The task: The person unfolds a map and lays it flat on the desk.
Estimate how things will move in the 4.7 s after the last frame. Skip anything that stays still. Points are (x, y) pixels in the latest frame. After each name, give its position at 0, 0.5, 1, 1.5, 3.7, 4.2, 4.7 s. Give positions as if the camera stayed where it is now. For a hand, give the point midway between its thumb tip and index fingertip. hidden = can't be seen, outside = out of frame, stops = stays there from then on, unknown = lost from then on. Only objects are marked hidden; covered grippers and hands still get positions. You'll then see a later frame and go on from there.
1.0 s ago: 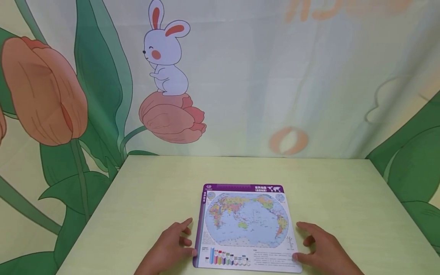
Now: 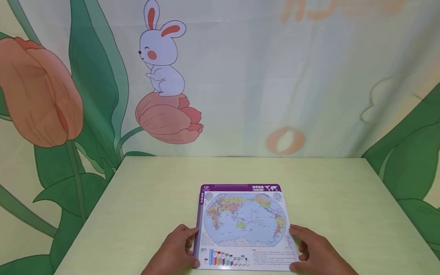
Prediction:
folding world map with purple border: (243, 225) (243, 225) (243, 224) (241, 224) (232, 218) stops
right hand: (283, 238) (282, 240) (283, 240) (284, 240) (281, 211) stops

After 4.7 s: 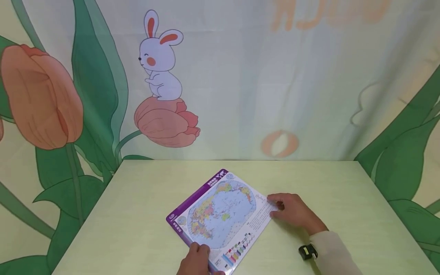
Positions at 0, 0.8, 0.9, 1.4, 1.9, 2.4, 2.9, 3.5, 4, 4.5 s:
left hand: (216, 253) (187, 225) (183, 220) (179, 210) (182, 212) (182, 213) (182, 213) (183, 217) (185, 221) (188, 225)
right hand: (265, 200) (245, 223) (241, 229) (231, 245) (222, 257) (223, 257) unknown

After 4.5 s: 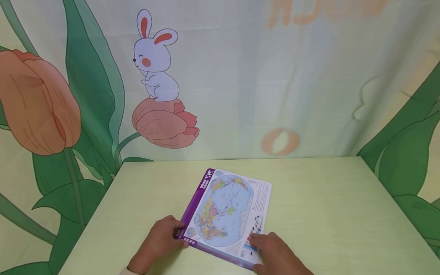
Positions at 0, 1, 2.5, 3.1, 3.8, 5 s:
folding world map with purple border: (226, 214) (229, 210) (230, 209) stops
left hand: (190, 227) (201, 238) stops
right hand: (248, 245) (264, 225) (223, 234) (209, 237) (208, 237) (206, 227)

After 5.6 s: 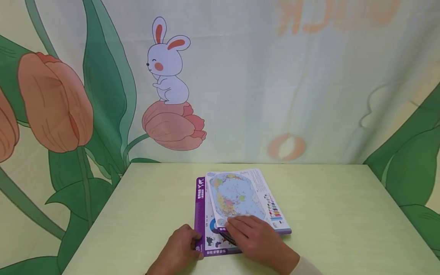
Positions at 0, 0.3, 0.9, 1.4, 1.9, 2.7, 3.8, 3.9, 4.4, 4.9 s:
folding world map with purple border: (238, 208) (238, 208) (239, 209) (240, 208) (238, 209) (241, 209) (255, 210) (256, 210) (257, 211) (259, 212)
left hand: (205, 238) (205, 238) (205, 238) (203, 238) (193, 237) (178, 236) (154, 237) stops
right hand: (228, 222) (237, 220) (252, 215) (260, 215) (270, 209) (293, 206) (339, 232) (342, 232) (343, 235) (344, 241)

